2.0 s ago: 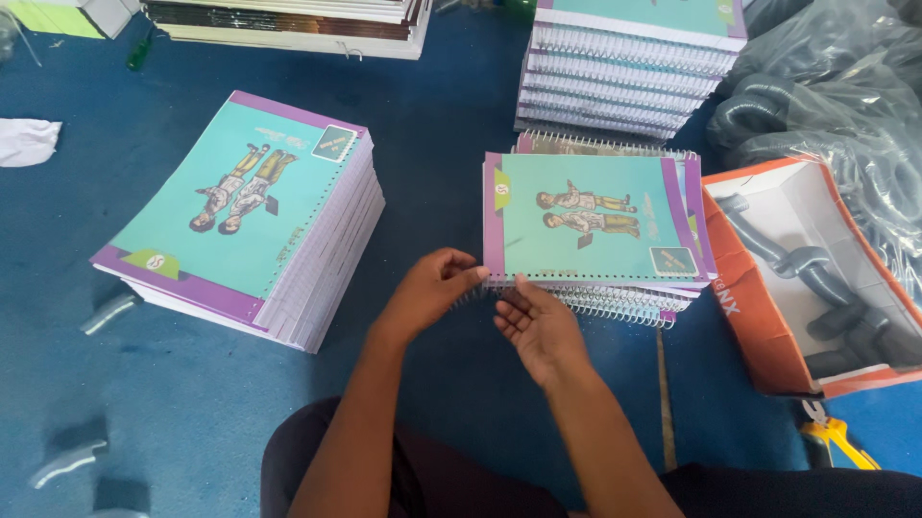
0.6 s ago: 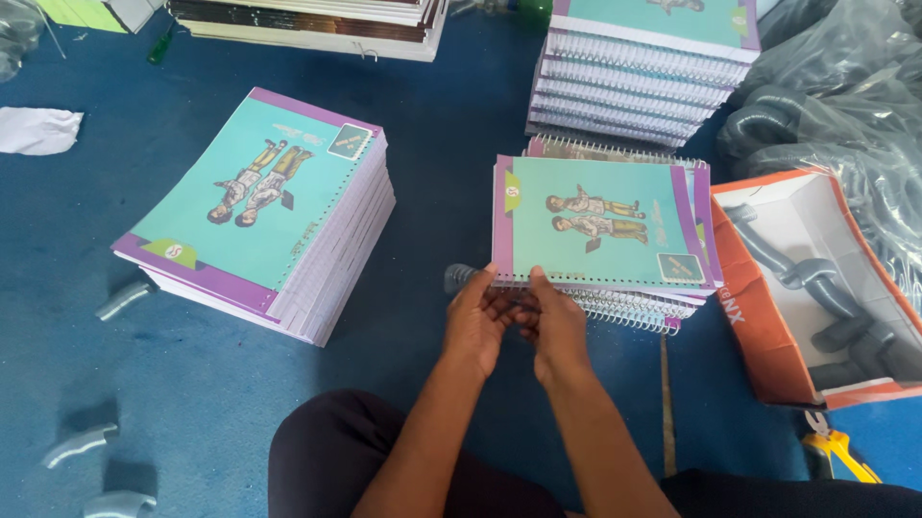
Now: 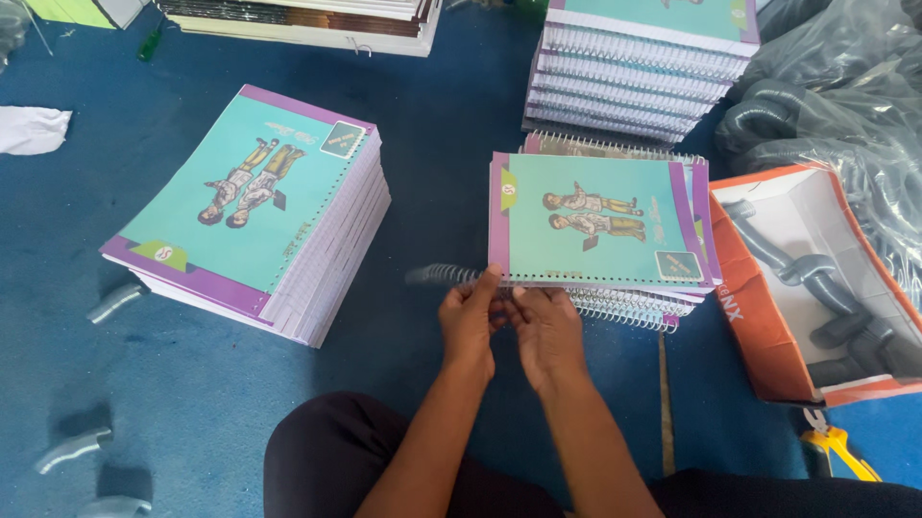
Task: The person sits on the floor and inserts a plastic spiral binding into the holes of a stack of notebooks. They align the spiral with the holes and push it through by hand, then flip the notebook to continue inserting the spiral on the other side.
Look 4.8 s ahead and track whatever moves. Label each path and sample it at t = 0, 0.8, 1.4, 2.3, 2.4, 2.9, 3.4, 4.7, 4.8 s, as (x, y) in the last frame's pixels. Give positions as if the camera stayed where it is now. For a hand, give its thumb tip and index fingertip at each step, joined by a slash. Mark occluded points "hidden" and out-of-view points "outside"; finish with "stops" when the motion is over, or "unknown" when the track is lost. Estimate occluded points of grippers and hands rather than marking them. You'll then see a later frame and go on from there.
left hand: (495, 270)/(487, 284) (481, 265)/(482, 284) (480, 266)/(477, 278) (481, 275)/(469, 270) (490, 275)/(471, 269) (470, 272)/(470, 272) (495, 273)/(470, 277) (484, 285)/(478, 276) (484, 287)/(475, 279)
right hand: (524, 286)/(529, 272) (526, 284)/(530, 275) (545, 280)/(530, 283) (546, 262)/(525, 295) (545, 265)/(523, 291) (531, 279)/(533, 278) (531, 279)/(533, 276) (545, 277)/(526, 287) (544, 275)/(525, 291)

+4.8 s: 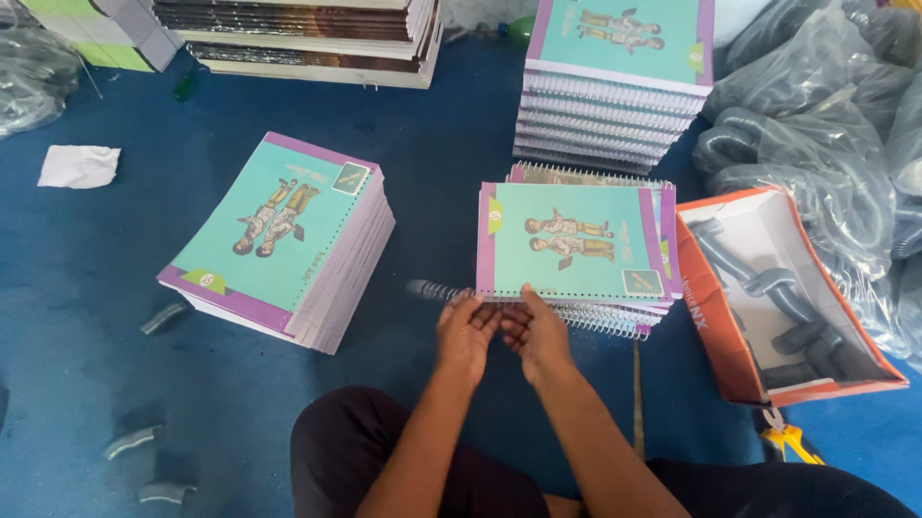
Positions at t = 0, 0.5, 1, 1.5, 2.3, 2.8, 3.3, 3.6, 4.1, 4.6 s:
left hand: (476, 300)/(470, 292) (483, 279)/(482, 296) (494, 291)/(480, 288) (480, 282)/(488, 282) (477, 287)/(482, 289) (492, 291)/(480, 291) (480, 278)/(487, 282) (492, 293)/(484, 284) (481, 282)/(492, 290) (486, 287)/(479, 293)
right hand: (528, 290)/(513, 303) (520, 298)/(526, 290) (530, 284)/(519, 303) (525, 297)/(531, 293) (533, 289)/(525, 299) (535, 282)/(525, 307) (523, 296)/(527, 292) (528, 285)/(528, 299) (522, 298)/(529, 297) (539, 287)/(529, 292)

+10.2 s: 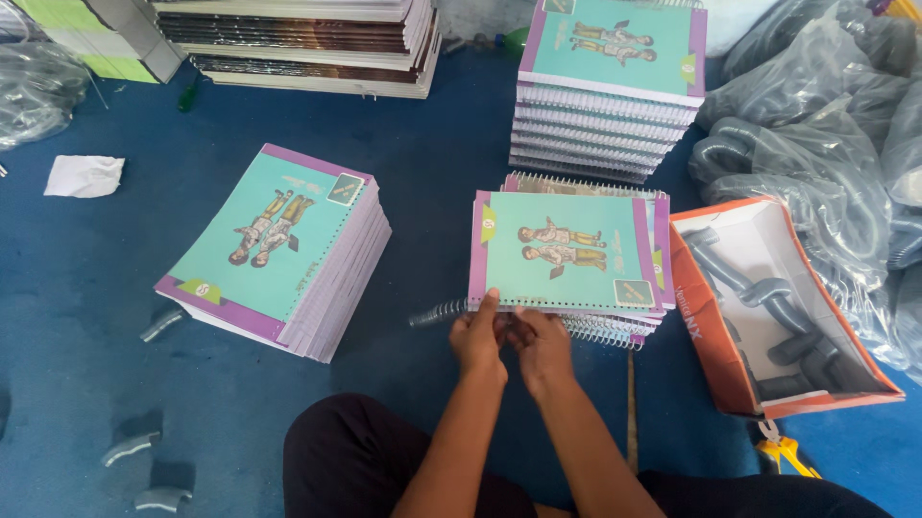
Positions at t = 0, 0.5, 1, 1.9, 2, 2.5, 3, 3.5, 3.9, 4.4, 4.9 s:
left hand: (493, 292)/(487, 307) (494, 309)/(485, 300) (477, 299)/(475, 300) (477, 287)/(488, 298) (473, 294)/(479, 292) (495, 297)/(484, 305) (494, 307)/(483, 300) (478, 296)/(487, 298) (478, 290)/(479, 305) (485, 308)/(482, 302) (476, 294)/(478, 293)
right hand: (524, 307)/(525, 300) (527, 298)/(530, 311) (543, 298)/(532, 314) (525, 309)/(530, 304) (526, 306)/(531, 307) (527, 303)/(528, 302) (533, 293)/(529, 316) (538, 298)/(533, 309) (554, 299)/(542, 306) stops

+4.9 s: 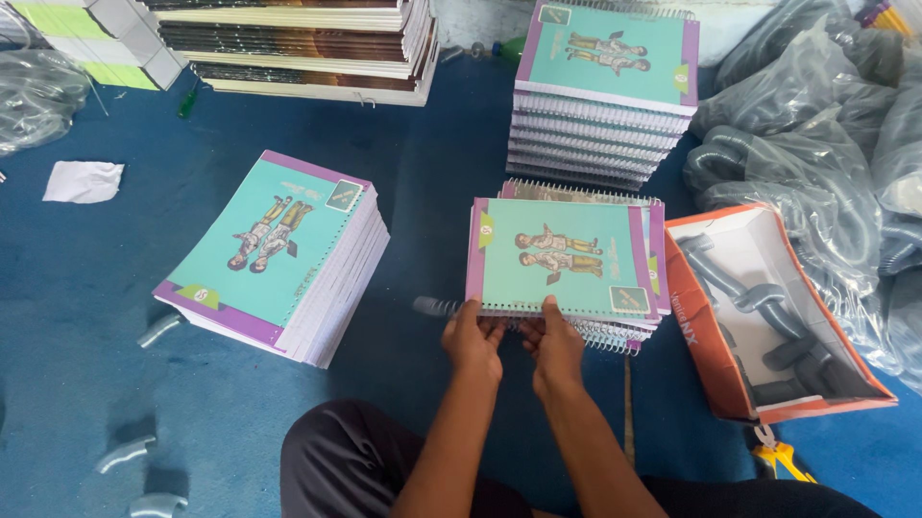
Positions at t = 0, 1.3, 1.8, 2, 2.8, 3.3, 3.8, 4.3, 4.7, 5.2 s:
left hand: (475, 300)/(476, 299) (472, 304)/(470, 304) (461, 297)/(471, 294) (474, 309)/(467, 297) (479, 308)/(472, 298) (470, 290)/(481, 295) (472, 309)/(468, 302) (469, 295)/(476, 295) (492, 303)/(486, 306) (494, 305)/(488, 300)
right hand: (549, 301)/(535, 312) (545, 296)/(529, 305) (526, 308)/(527, 309) (531, 298)/(524, 312) (525, 300)/(523, 313) (546, 312)/(530, 313) (549, 303)/(528, 324) (530, 310)/(532, 307) (534, 305)/(528, 304) (531, 302)/(529, 314)

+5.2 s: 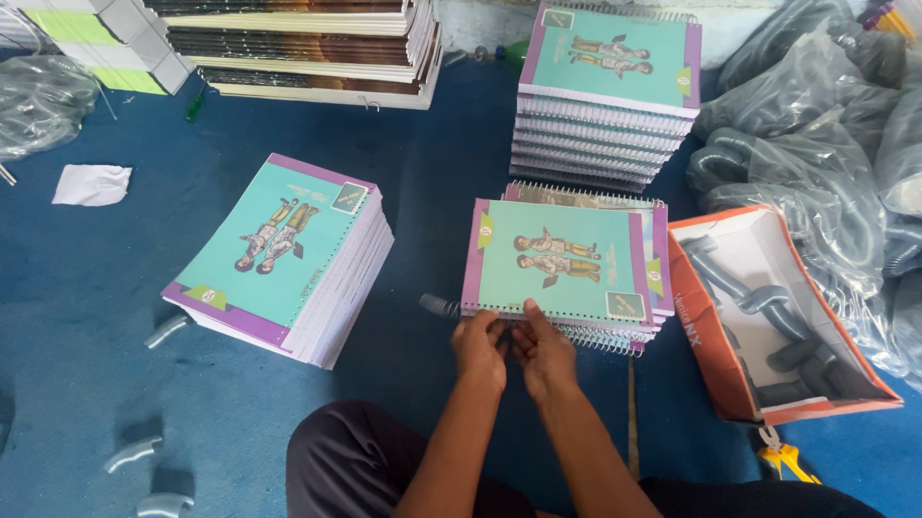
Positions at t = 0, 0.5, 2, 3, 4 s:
left hand: (493, 307)/(487, 303) (476, 301)/(478, 302) (471, 301)/(470, 299) (469, 303)/(472, 300) (484, 305)/(477, 298)
right hand: (530, 305)/(528, 316) (549, 301)/(532, 315) (555, 306)/(536, 312) (561, 315)/(542, 313) (550, 308)/(541, 316)

